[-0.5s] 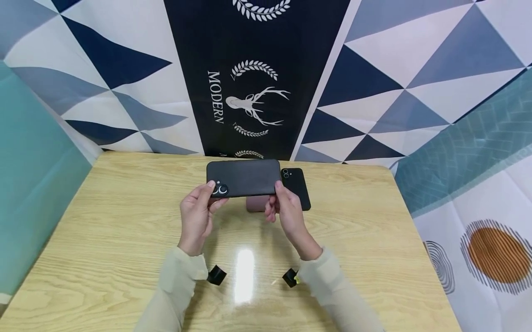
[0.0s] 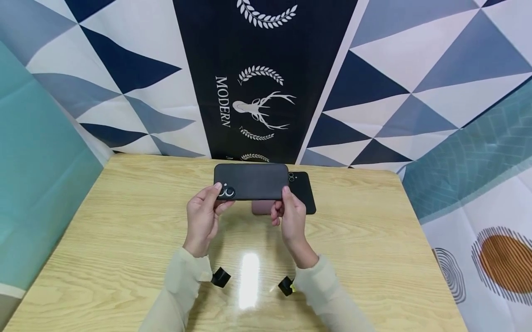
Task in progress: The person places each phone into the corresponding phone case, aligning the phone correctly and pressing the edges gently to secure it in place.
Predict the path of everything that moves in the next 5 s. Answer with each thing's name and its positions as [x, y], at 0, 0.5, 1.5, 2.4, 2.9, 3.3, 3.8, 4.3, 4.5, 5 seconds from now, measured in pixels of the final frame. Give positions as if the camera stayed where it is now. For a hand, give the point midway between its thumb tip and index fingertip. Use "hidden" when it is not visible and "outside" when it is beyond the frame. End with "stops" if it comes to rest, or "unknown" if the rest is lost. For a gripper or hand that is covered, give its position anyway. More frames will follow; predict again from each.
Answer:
black phone in black case: [251, 182] [255, 186] [253, 194] [254, 203] [252, 191] [244, 190] [248, 207] [249, 211] [249, 207] [255, 189]
left hand: [231, 186] [234, 189] [233, 188] [237, 190] [261, 201] [249, 194] [252, 208] [253, 212] [247, 202] [245, 201]
right hand: [291, 197] [263, 204] [264, 206] [284, 195] [282, 191] [270, 202] [281, 190] [282, 196] [284, 193] [292, 187]

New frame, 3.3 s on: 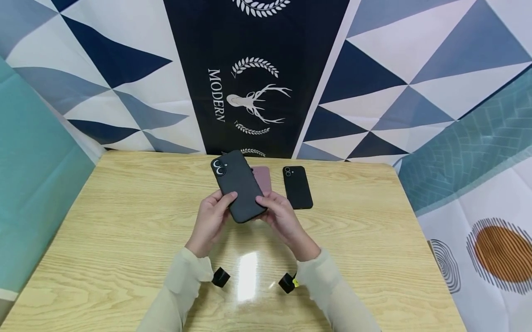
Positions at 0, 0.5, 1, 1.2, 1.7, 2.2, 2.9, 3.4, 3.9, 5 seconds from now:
black phone in black case: [239, 186] [243, 204] [245, 207] [245, 203] [250, 185] [247, 183] [248, 182] [254, 182] [258, 179] [260, 179]
left hand: [245, 191] [248, 204] [249, 208] [243, 199] [241, 198] [234, 194] [233, 193] [237, 192] [242, 190] [243, 198]
right hand: [266, 198] [278, 186] [278, 192] [280, 189] [289, 183] [291, 191] [292, 190] [272, 193] [262, 197] [255, 205]

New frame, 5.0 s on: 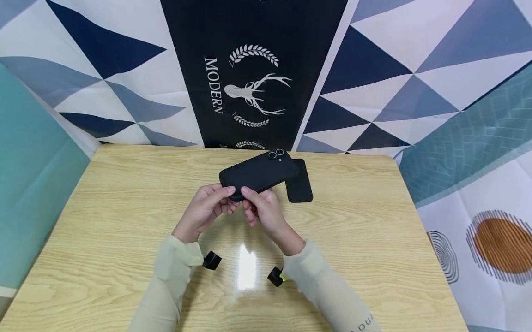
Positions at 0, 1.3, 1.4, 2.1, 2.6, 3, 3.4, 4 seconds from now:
black phone in black case: [259, 173] [250, 168] [250, 169] [251, 173] [244, 180] [235, 185] [228, 185] [226, 187]
left hand: [242, 193] [241, 188] [241, 189] [246, 196] [236, 199] [212, 193] [191, 188] [177, 187]
right hand: [255, 200] [259, 203] [261, 203] [271, 171] [262, 178] [253, 183] [246, 183] [243, 182]

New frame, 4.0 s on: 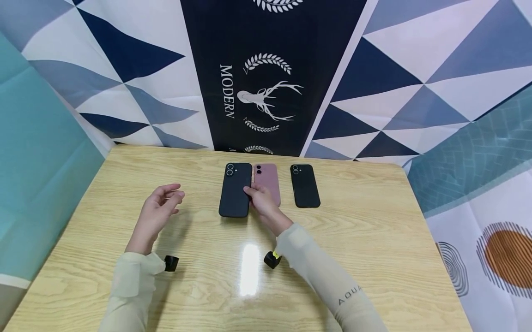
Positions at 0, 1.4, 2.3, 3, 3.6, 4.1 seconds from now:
left hand: [189, 188] [189, 193] [191, 192] [192, 192] [195, 193] [199, 192]

